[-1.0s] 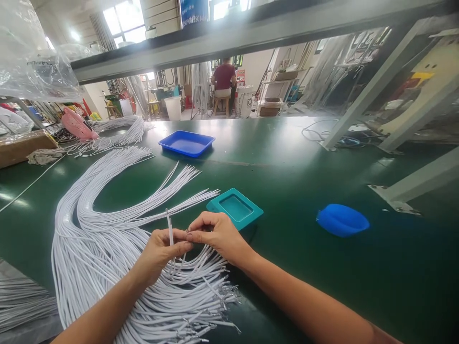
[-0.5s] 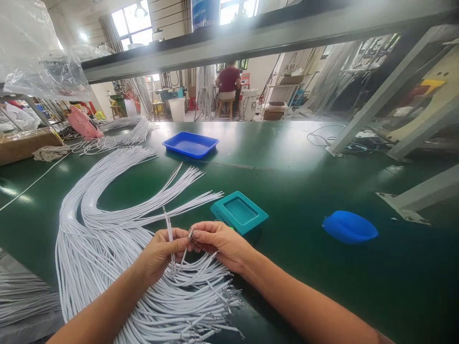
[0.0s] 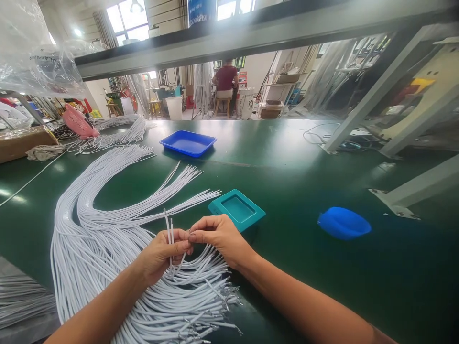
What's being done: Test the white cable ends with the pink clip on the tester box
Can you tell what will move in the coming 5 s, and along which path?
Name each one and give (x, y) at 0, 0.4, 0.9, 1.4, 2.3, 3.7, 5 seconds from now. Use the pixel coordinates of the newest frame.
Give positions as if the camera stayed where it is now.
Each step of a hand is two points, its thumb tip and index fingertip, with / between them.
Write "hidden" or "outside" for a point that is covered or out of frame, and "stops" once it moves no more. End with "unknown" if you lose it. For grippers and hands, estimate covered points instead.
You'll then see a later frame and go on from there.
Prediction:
small bunch of a few white cables: (171, 241) (174, 239) (173, 239) (172, 244) (176, 246) (183, 239) (177, 242)
left hand: (190, 243)/(190, 245) (189, 238)/(186, 243) (188, 236)/(187, 242) (184, 237)/(182, 226) (189, 240)/(184, 232) (194, 247)/(190, 241) (189, 239)/(185, 243)
right hand: (189, 235)/(191, 234) (190, 227)/(185, 231) (191, 229)/(190, 237) (200, 228)/(196, 227) (205, 217)/(199, 201) (190, 232)/(194, 234) (189, 228)/(186, 231)

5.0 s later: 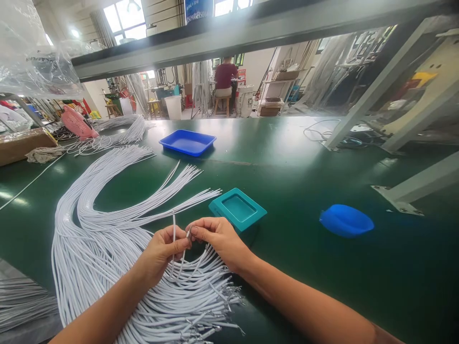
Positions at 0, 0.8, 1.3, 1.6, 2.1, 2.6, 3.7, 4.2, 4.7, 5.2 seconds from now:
small bunch of a few white cables: (178, 243) (177, 247) (180, 249) (182, 249) (177, 248) (193, 249) (188, 247) (187, 253) (187, 247) (183, 250)
left hand: (189, 239)/(186, 244) (186, 236)/(186, 225) (188, 241)/(184, 232) (190, 241)/(187, 234) (185, 240)/(182, 232) (195, 248)/(197, 246) (189, 240)/(191, 247) (190, 243)/(192, 247) (189, 238)/(191, 226) (187, 241)/(185, 229)
right hand: (190, 228)/(186, 231) (203, 228)/(197, 226) (198, 228)/(204, 233) (200, 228)/(205, 232) (211, 209)/(206, 193) (203, 215)/(198, 213) (192, 245)/(185, 215) (189, 232)/(190, 234) (194, 237)/(198, 245) (203, 227)/(200, 227)

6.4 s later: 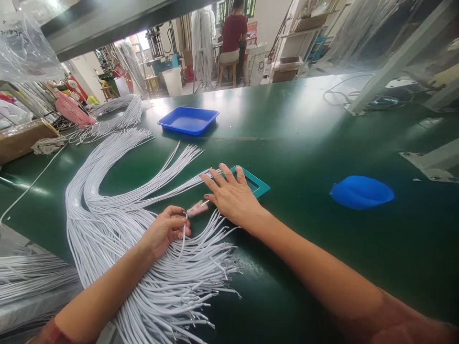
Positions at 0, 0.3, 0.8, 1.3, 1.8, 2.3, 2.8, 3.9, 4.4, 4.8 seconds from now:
small bunch of a few white cables: (184, 230) (182, 228) (208, 222) (208, 222) (208, 222) (208, 222) hidden hidden hidden hidden
thick bunch of white cables: (174, 172) (174, 172) (174, 172) (167, 164) (156, 126) (153, 216) (168, 219) (169, 214) (157, 217) (158, 216)
left hand: (187, 221)/(182, 212) (183, 218)/(179, 207) (181, 208)/(183, 193) (169, 169)/(165, 166) (163, 138)/(170, 135) (160, 213)/(171, 215) (181, 223)/(181, 219) (186, 221)/(182, 215) (174, 216)/(176, 216) (175, 218)/(175, 216)
right hand: (207, 193)/(203, 175) (207, 192)/(203, 175) (224, 168)/(219, 154) (237, 167)/(230, 156) (234, 170)/(222, 166) (210, 194)/(201, 195) (177, 208)/(185, 213) (183, 209)/(186, 208) (182, 219)/(178, 199) (180, 211)/(182, 216)

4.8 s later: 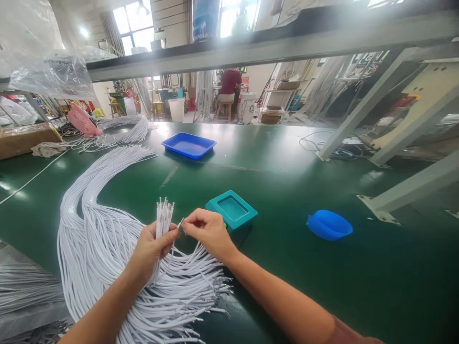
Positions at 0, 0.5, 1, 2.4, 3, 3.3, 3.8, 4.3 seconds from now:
thick bunch of white cables: (163, 226) (174, 237) (163, 229) (168, 226) (175, 229) (177, 229) (175, 229) (171, 226)
left hand: (178, 230)/(176, 229) (188, 246)/(187, 243) (180, 235)/(179, 235) (182, 234)/(183, 225) (187, 237)/(186, 232) (188, 238)/(186, 234) (187, 237)/(184, 234) (184, 234)/(180, 229)
right hand: (184, 224)/(185, 229) (190, 239)/(194, 243) (181, 226)/(181, 230) (185, 230)/(189, 240) (197, 224)/(201, 231) (199, 223)/(202, 232) (206, 213)/(202, 196) (186, 225)/(185, 222)

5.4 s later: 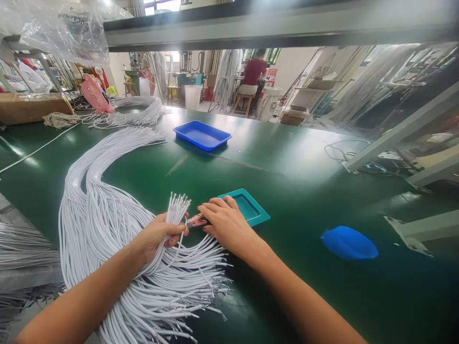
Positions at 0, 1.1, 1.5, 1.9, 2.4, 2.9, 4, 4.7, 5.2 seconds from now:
left hand: (186, 227)/(187, 219) (188, 230)/(187, 226) (186, 227)/(188, 224) (189, 229)/(193, 229) (191, 230)/(188, 224) (186, 225)/(186, 225) (187, 226)/(186, 228) (189, 228)/(188, 223) (191, 229)/(189, 229)
right hand: (203, 223)/(198, 215) (214, 205)/(216, 189) (215, 203)/(209, 195) (198, 210)/(195, 214) (192, 219)/(193, 221) (192, 231)/(191, 207) (193, 218)/(189, 225) (206, 219)/(203, 219) (204, 217)/(205, 222)

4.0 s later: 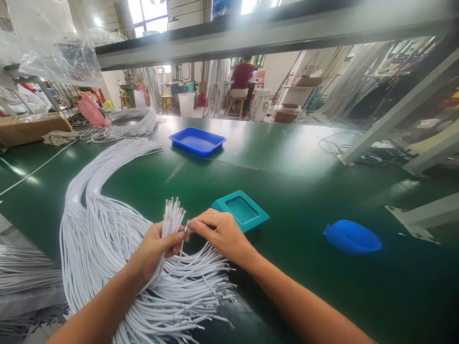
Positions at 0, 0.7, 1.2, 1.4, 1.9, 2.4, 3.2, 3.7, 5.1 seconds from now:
left hand: (187, 234)/(186, 236) (189, 235)/(189, 230) (192, 237)/(189, 237) (192, 239)/(190, 236) (187, 236)/(187, 233) (188, 234)/(192, 238) (184, 232)/(185, 230) (185, 236)/(186, 235) (186, 234)/(188, 225)
right hand: (192, 225)/(188, 233) (206, 225)/(204, 226) (204, 223)/(206, 229) (203, 228)/(203, 222) (214, 206)/(215, 192) (195, 223)/(192, 224) (192, 230)/(189, 215) (187, 229)/(189, 229) (191, 228)/(189, 232)

